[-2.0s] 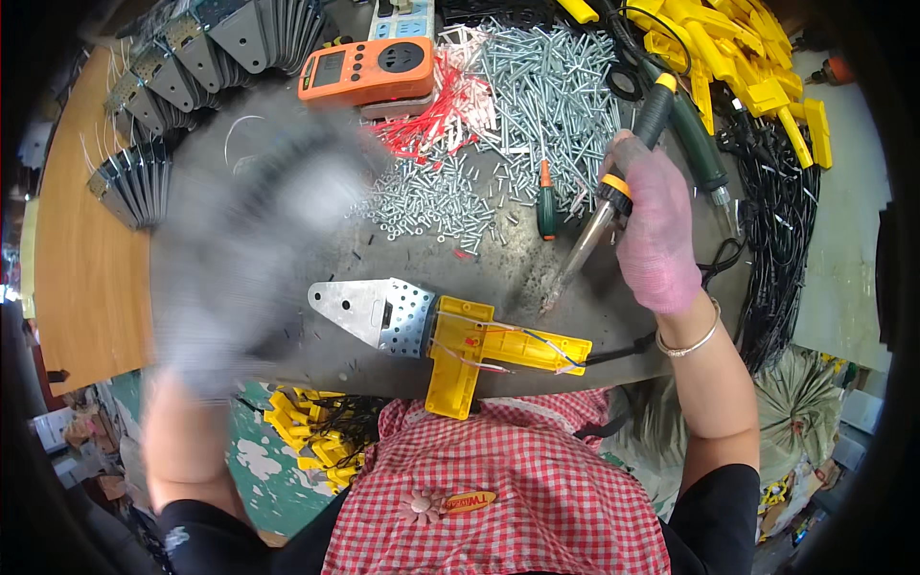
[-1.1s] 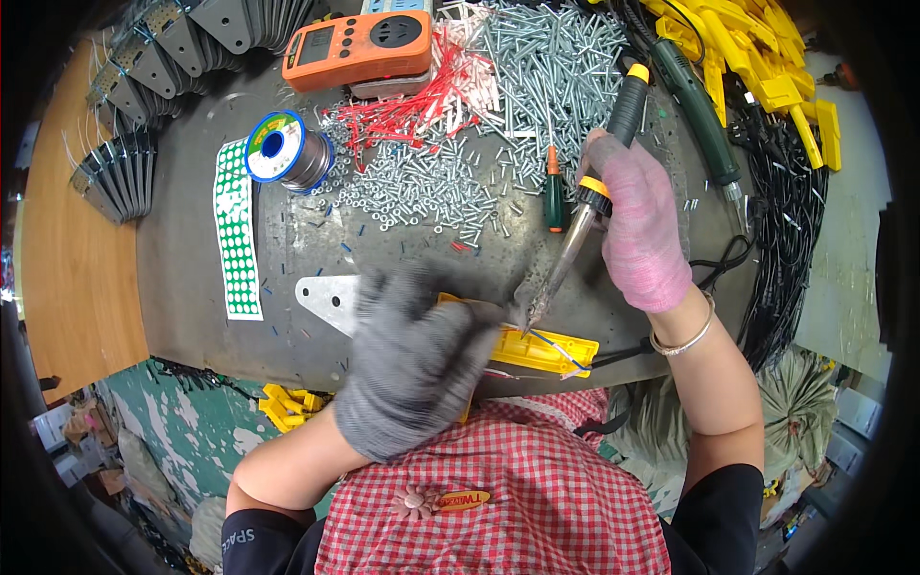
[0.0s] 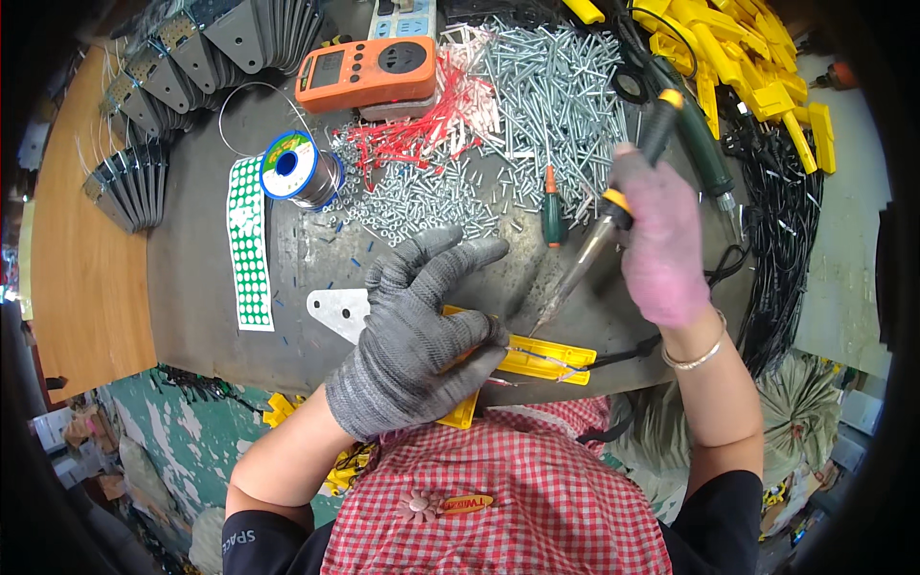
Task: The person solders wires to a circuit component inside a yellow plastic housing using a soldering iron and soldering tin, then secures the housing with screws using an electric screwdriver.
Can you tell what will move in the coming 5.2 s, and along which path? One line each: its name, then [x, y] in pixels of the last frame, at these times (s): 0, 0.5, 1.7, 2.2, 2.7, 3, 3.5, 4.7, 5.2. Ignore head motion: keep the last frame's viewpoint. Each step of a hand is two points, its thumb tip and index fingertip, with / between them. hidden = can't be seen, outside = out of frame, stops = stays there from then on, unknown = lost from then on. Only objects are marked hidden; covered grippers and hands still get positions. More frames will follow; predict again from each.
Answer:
black and yellow soldering iron: [615, 208] [547, 6] [498, 3] stops
yellow housing with metal heating plate: [463, 342] [449, 351] [460, 360] [450, 357] [440, 352] [441, 349] [443, 349] [421, 339] [429, 340]
black power cord: [722, 269] [722, 269] [695, 281] [683, 265] [684, 276] stops
left hand: [490, 359]/[495, 325] [360, 339]/[341, 292] [476, 360]/[481, 330] [469, 357]/[471, 332] [475, 376]/[472, 342] [483, 399]/[476, 377] [485, 400]/[473, 376] [445, 413]/[464, 374] [446, 408]/[472, 381]
right hand: [614, 172]/[602, 173] [533, 15]/outside [519, 341]/[518, 335] [523, 355]/[520, 341] [527, 379]/[517, 364] [539, 389]/[535, 377] [543, 369]/[527, 356] [479, 349]/[482, 340] [485, 351]/[487, 344]

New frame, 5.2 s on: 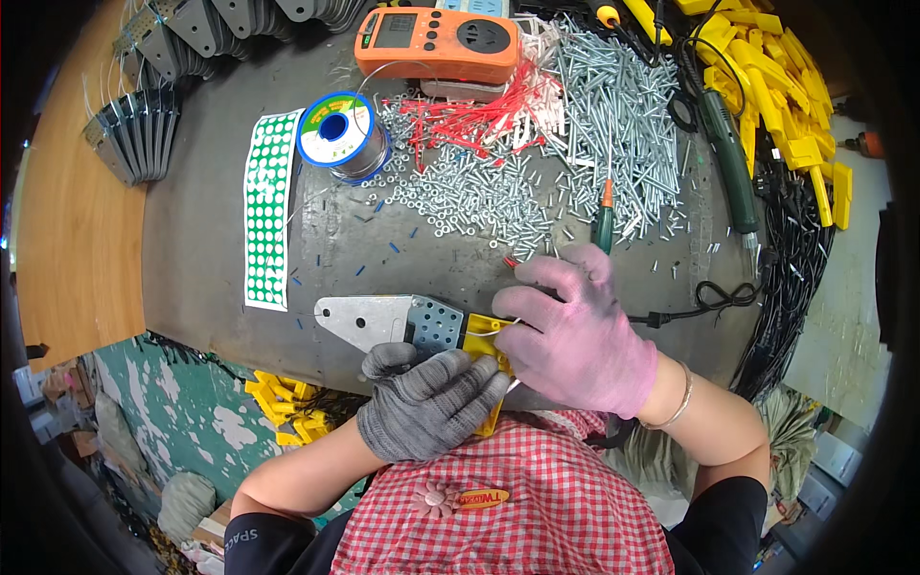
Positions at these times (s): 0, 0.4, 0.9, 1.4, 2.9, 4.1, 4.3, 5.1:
yellow housing with metal heating plate: [460, 333] [468, 331] [472, 333] [466, 339] [510, 349] [489, 328] [462, 316] [464, 314]
black power cord: [710, 302] [710, 302] [710, 302] [710, 302] [733, 321] [705, 318] stops
small green and orange screwdriver: [605, 210] [605, 210] [589, 419] hidden [671, 223] stops
left hand: [466, 405]/[500, 380] [484, 414]/[508, 382] [485, 415]/[511, 385] [523, 484]/[535, 453] [568, 307]/[571, 266] [508, 342]/[515, 333] [491, 373]/[499, 365] [483, 400]/[494, 369]
right hand: [522, 352]/[525, 344] [535, 347]/[543, 339] [620, 443]/[619, 423] [509, 418]/[491, 395] [646, 324]/[654, 308] [551, 313]/[564, 309] [551, 323]/[565, 313] [814, 186]/[825, 171]

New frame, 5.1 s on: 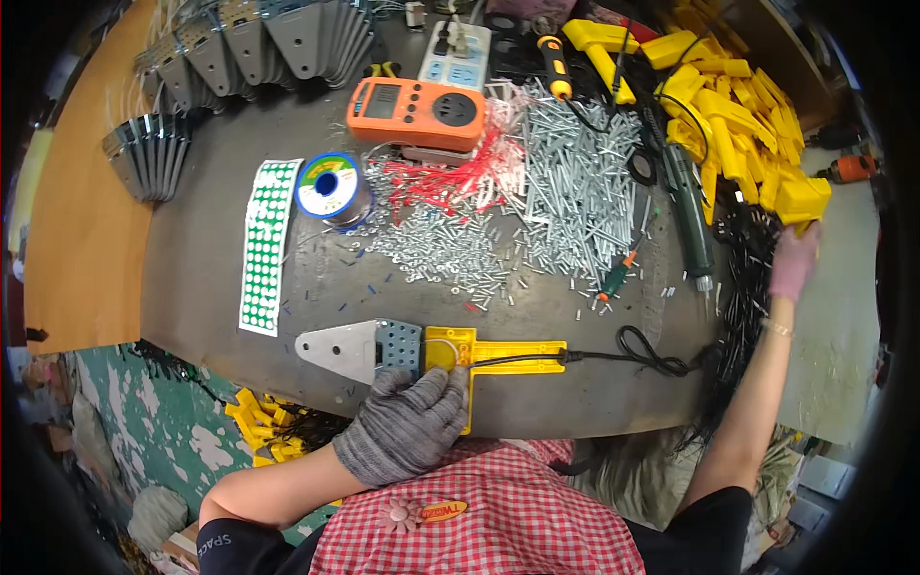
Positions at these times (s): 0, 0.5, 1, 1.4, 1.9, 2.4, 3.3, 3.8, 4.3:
yellow housing with metal heating plate: [428, 349] [416, 352] [412, 350] [415, 347] [417, 360] [404, 371] stops
yellow plastic housing cover: [802, 200] [475, 389] [463, 365] [459, 366] [465, 365] [455, 367] [455, 368] [457, 363] [453, 370]
left hand: [444, 426]/[455, 399] [437, 435]/[450, 408] [448, 383]/[445, 313] [446, 383]/[450, 317] [447, 383]/[445, 320] [466, 305]/[462, 293] [418, 302]/[426, 286] [420, 465]/[427, 448] [507, 301]/[510, 293]
right hand: [782, 222]/[795, 206] [520, 385]/[518, 357] [497, 381]/[503, 344] [496, 339]/[521, 341] [410, 419]/[423, 357] [534, 303]/[544, 295] [472, 354]/[468, 343] [477, 449]/[483, 444] [585, 311]/[592, 308]

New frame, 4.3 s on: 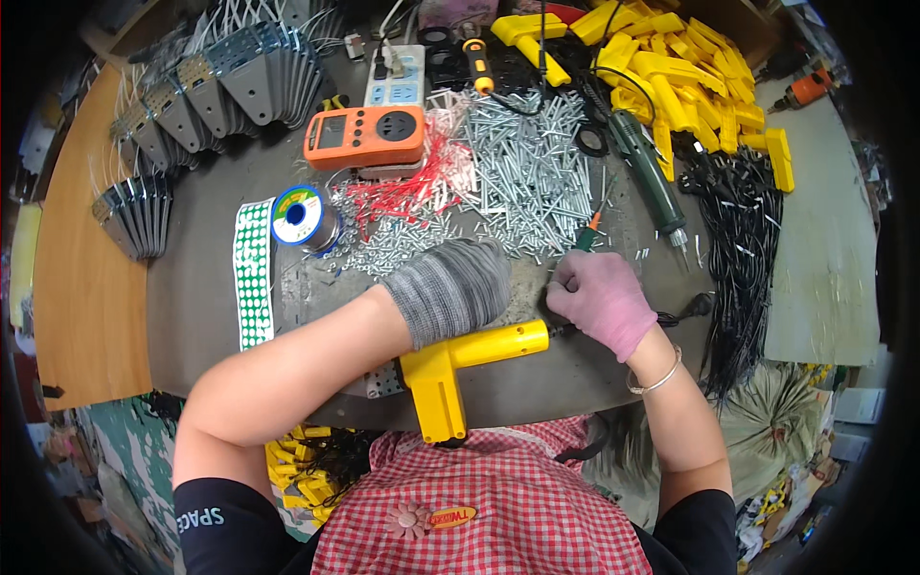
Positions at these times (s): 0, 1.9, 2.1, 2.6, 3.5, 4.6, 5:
yellow housing with metal heating plate: [392, 377] [385, 355] [402, 366] [386, 370] [414, 370] [390, 364] [382, 360]
yellow plastic housing cover: [443, 367] [447, 405] [444, 390] [441, 359] [465, 366] [490, 345] [479, 348]
dark green electric screwdriver: [648, 174] [648, 174] [648, 174] [648, 174] [648, 174] [645, 162] [665, 219]
left hand: [480, 292]/[483, 285] [506, 363]/[522, 326] [515, 337]/[524, 303] [497, 248]/[494, 237] [476, 341]/[485, 313] [491, 360]/[492, 308] [511, 348]/[503, 302]
right hand: [558, 288]/[565, 284] [534, 357]/[538, 353] [569, 263]/[577, 264] [575, 276]/[582, 258] [491, 362]/[493, 352] [657, 201]/[673, 156] [610, 237]/[628, 161]

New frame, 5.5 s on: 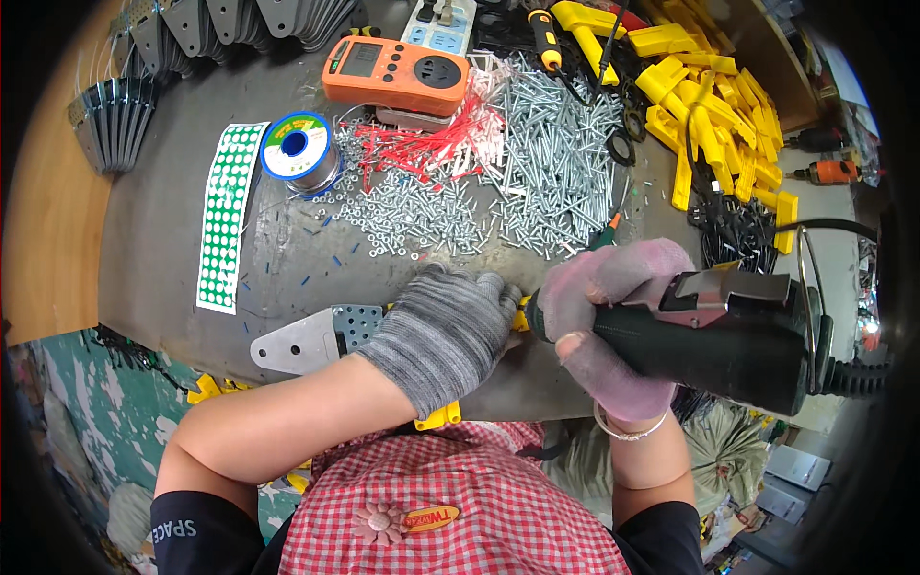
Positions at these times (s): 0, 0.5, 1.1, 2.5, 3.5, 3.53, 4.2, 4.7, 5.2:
yellow housing with metal heating plate: [368, 328] [369, 326] [376, 310] [398, 321] [405, 344] [405, 344] [394, 349] stops
yellow plastic housing cover: [454, 348] [455, 347] [441, 355] [405, 354] [424, 363] stops
dark green electric screwdriver: [683, 338] [679, 388] outside outside [625, 290] [626, 296] [600, 302] stops
left hand: [509, 335]/[499, 301] [504, 332]/[500, 305] [504, 336]/[505, 291] [418, 342]/[410, 286] [382, 259]/[375, 245] [380, 262]/[373, 248] [374, 342]/[372, 327] stops
right hand: [542, 340]/[598, 289] [536, 383]/[594, 324] [434, 496]/[460, 502] [390, 565]/[395, 520] [706, 240]/[675, 216] [693, 249]/[668, 227] [648, 270]/[635, 251] [651, 275]/[641, 254] [651, 277]/[639, 260]

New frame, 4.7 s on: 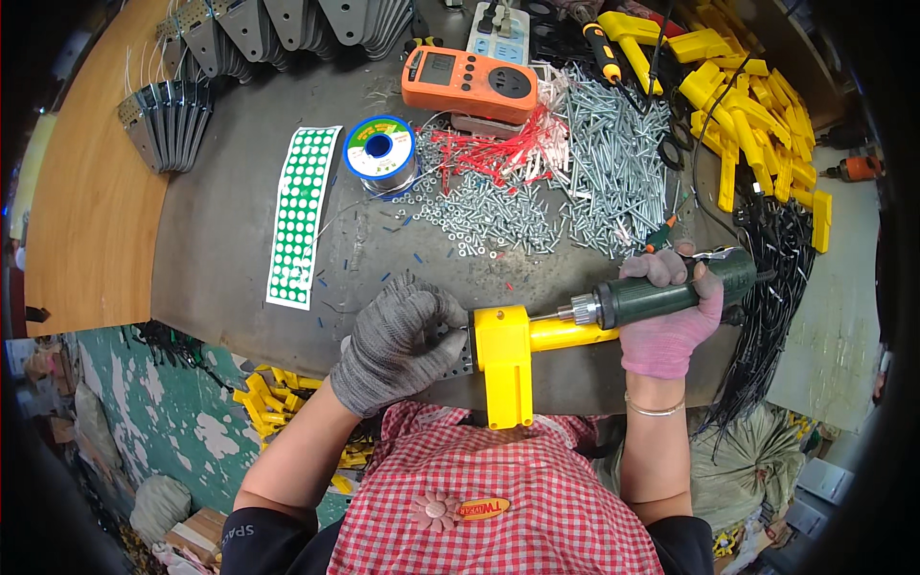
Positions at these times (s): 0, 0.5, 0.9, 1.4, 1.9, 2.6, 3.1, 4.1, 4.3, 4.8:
yellow housing with metal heating plate: [466, 345] [465, 346] [464, 347] [449, 354] [433, 340] [447, 319] [446, 317] [450, 315] [450, 315] [448, 307]
yellow plastic housing cover: [512, 348] [512, 348] [512, 348] [512, 348] [487, 354] [500, 332] stops
dark green electric screwdriver: [666, 292] [664, 292] [660, 292] [671, 338] [651, 339] [661, 331] [658, 330] [665, 322] [661, 325] [660, 333]
left hand: [451, 337]/[451, 321] [452, 337]/[451, 324] [450, 337]/[458, 326] [457, 260]/[449, 255] [427, 368]/[427, 358] [429, 359]/[439, 344] [439, 368]/[440, 357] [462, 401]/[465, 383] [454, 403]/[465, 383] [440, 346]/[452, 330]
right hand: [704, 269]/[694, 251] [704, 272]/[693, 256] [701, 268]/[688, 250] [714, 322]/[699, 299] [701, 323]/[686, 295] [714, 318]/[701, 283] [713, 313]/[699, 280] [720, 304]/[702, 274] [715, 309]/[700, 278] [710, 317]/[700, 290]

